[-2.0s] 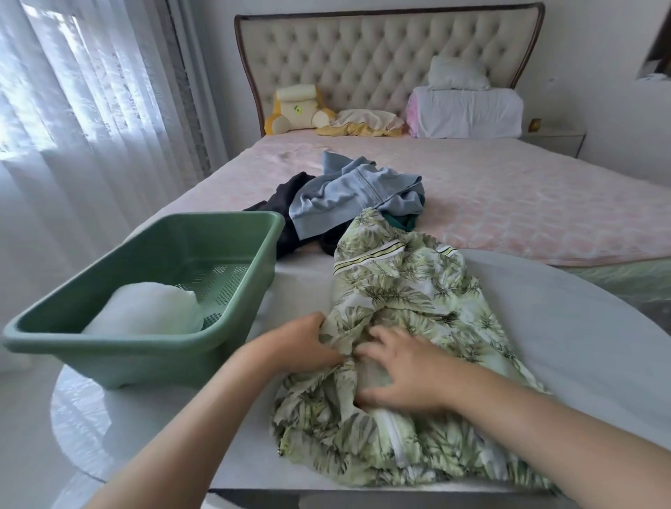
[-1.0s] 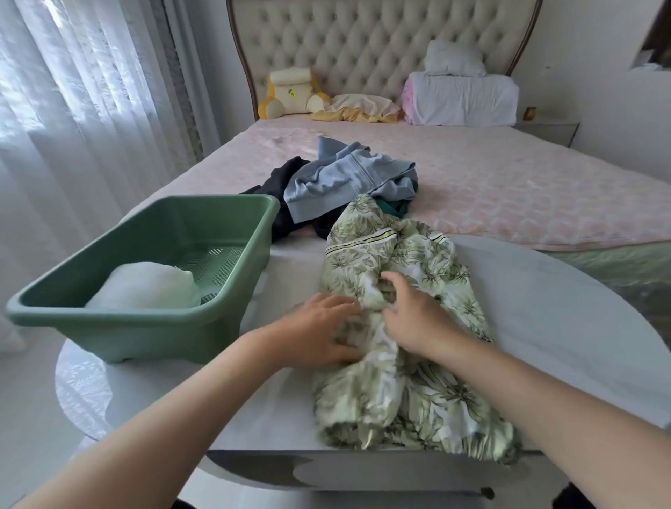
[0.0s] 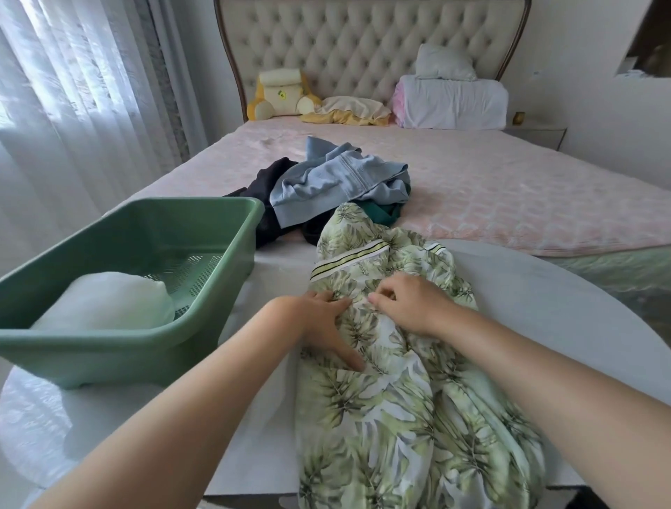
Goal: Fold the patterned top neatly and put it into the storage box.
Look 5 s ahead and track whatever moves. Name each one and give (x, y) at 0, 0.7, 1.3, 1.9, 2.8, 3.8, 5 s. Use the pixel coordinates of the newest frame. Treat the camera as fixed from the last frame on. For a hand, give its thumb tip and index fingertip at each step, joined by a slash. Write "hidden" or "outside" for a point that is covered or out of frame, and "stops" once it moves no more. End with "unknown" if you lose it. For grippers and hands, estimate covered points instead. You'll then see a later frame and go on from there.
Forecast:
green leaf-patterned top: (404, 362) (387, 338) (394, 331) (405, 348) (370, 350) (328, 356) (371, 349)
left hand: (365, 363)/(352, 295) (355, 266)/(335, 249) (390, 283)/(378, 250) (388, 282)/(377, 247) (350, 265)/(359, 255) (327, 265)/(324, 257) (340, 273)/(356, 253)
right hand: (365, 292)/(381, 306) (366, 302)/(385, 256) (409, 264)/(413, 247) (436, 292)/(445, 283) (368, 254)/(368, 217) (297, 319)/(330, 265) (355, 310)/(374, 315)

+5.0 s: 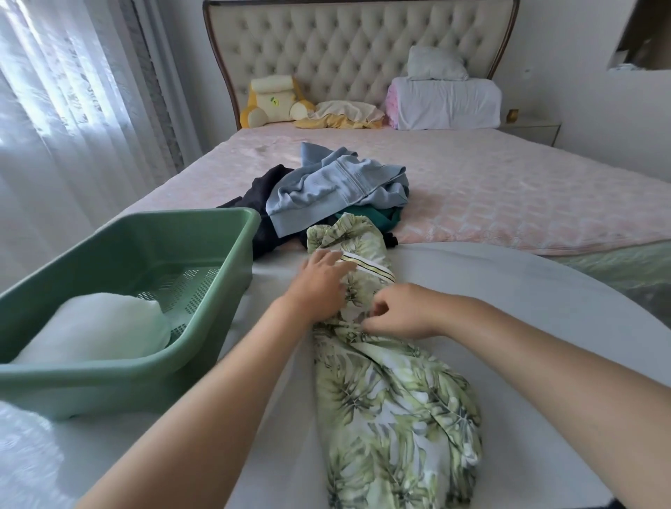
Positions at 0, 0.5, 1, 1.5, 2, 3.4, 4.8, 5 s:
green leaf-patterned top: (377, 362) (382, 368) (371, 341) (371, 360) (372, 361) (371, 344) (371, 314) (369, 302)
left hand: (341, 283)/(357, 261) (355, 365)/(358, 348) (303, 371)/(346, 391) (386, 501)/(384, 394) (361, 477)/(371, 397) (363, 338)/(374, 337) (369, 427)/(366, 327) (364, 425)/(366, 321)
right hand: (359, 322)/(379, 327) (419, 382)/(448, 364) (355, 402)/(350, 418) (373, 379)/(360, 359) (400, 410)/(370, 384) (381, 342)/(363, 326) (418, 401)/(375, 325) (418, 358)/(380, 320)

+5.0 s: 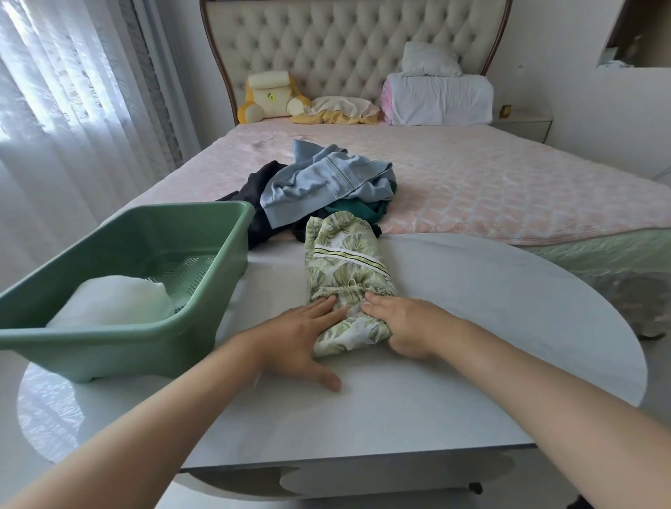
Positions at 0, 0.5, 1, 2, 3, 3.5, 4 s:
green leaf-patterned top: (349, 283) (354, 295) (359, 284) (361, 283) (368, 292) (362, 292) (362, 293)
left hand: (341, 384)/(346, 300) (324, 299)/(319, 292) (365, 311)/(374, 290) (367, 346)/(356, 285) (358, 298)/(377, 285) (372, 335)/(359, 278) (347, 323)/(350, 285)
right hand: (391, 331)/(360, 300) (388, 298)/(400, 309) (399, 295)/(379, 283) (379, 338)/(374, 286) (385, 294)/(394, 284) (375, 328)/(372, 282) (387, 314)/(383, 281)

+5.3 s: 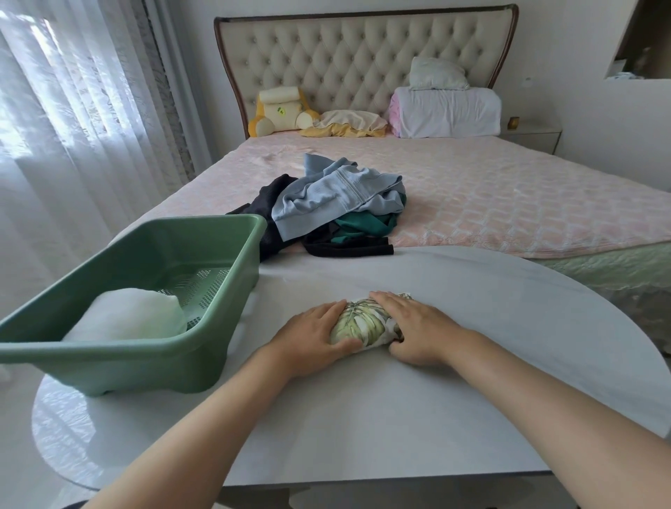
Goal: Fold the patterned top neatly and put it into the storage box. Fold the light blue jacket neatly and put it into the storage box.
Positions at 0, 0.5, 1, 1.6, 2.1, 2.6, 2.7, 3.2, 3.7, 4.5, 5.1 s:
green leaf-patterned top: (365, 322) (356, 321) (260, 229) (126, 285) (162, 290) (182, 303) (190, 307) (190, 318) (192, 317) (191, 309) (191, 309)
left hand: (358, 341)/(345, 296) (326, 331)/(339, 308) (212, 242)/(242, 206) (87, 307)/(107, 275) (174, 326)/(158, 288) (158, 309)/(183, 308) (150, 318)/(165, 295) (147, 312)/(167, 288) (183, 336)/(178, 290) (245, 179)/(258, 171) (296, 201)/(296, 195)
right hand: (393, 344)/(372, 291) (392, 319)/(363, 295) (306, 229)/(278, 192) (191, 296)/(153, 259) (189, 266)/(201, 260) (175, 309)/(177, 265) (179, 309)/(180, 268) (175, 337)/(193, 298) (192, 300)/(195, 302) (302, 202)/(289, 200) (334, 197)/(338, 188)

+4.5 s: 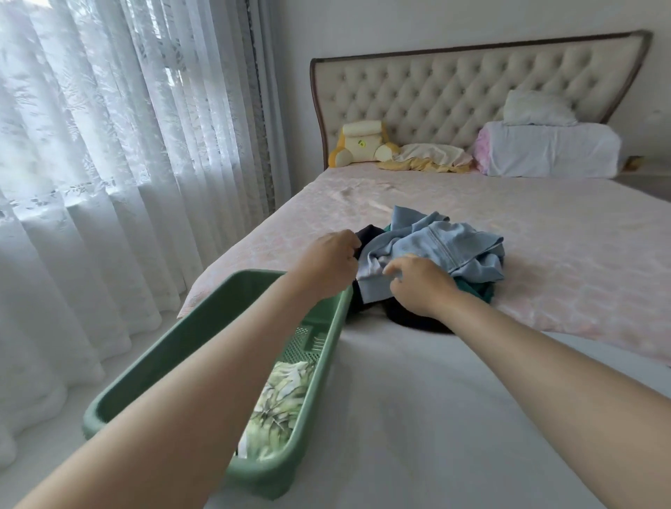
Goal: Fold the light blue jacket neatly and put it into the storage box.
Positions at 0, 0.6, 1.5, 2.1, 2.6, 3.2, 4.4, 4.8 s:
light blue hooded jacket: (432, 250) (425, 251) (471, 334) (478, 448) (467, 479) (455, 460) (445, 424) (457, 431)
left hand: (343, 254)/(355, 243) (381, 258)/(381, 250) (423, 365)/(419, 376) (471, 468)/(463, 397) (377, 396)/(393, 346) (408, 370)/(405, 356) (508, 407)/(494, 366) (514, 376)/(513, 333)
right hand: (398, 279)/(382, 271) (422, 256)/(427, 246) (465, 406)/(467, 408) (500, 452)/(487, 369) (512, 500)/outside (514, 389)/(500, 383) (585, 387)/(578, 375) (544, 351)/(552, 360)

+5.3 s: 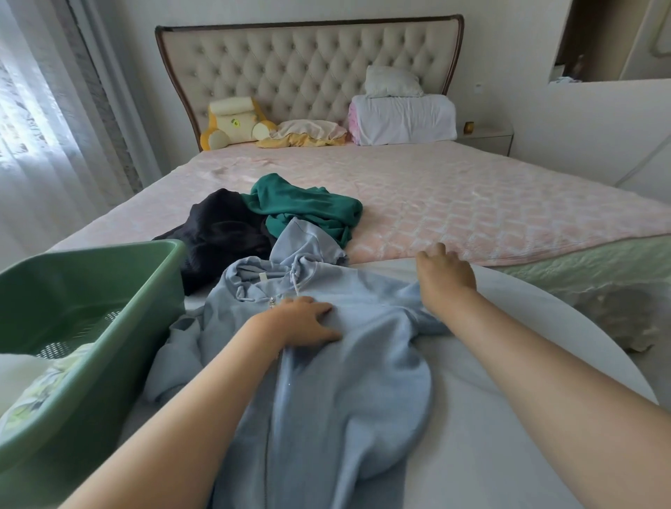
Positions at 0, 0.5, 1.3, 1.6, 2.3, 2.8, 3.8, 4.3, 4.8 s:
light blue hooded jacket: (320, 362) (341, 366) (338, 366) (335, 365) (321, 362) (312, 388) (308, 324) (315, 323) (315, 330)
left hand: (339, 333)/(329, 303) (305, 306)/(304, 287) (250, 302)/(250, 287) (280, 313)/(257, 292) (268, 307)/(276, 290) outside/(281, 497) (265, 329)/(287, 299) (234, 382)/(252, 368) (223, 339)/(239, 319)
right hand: (436, 283)/(425, 260) (385, 306)/(397, 284) (317, 306)/(328, 275) (320, 301)/(336, 279) (323, 321)/(315, 302) (363, 502)/(365, 470) (346, 321)/(323, 299) (407, 349)/(366, 347) (410, 328)/(420, 334)

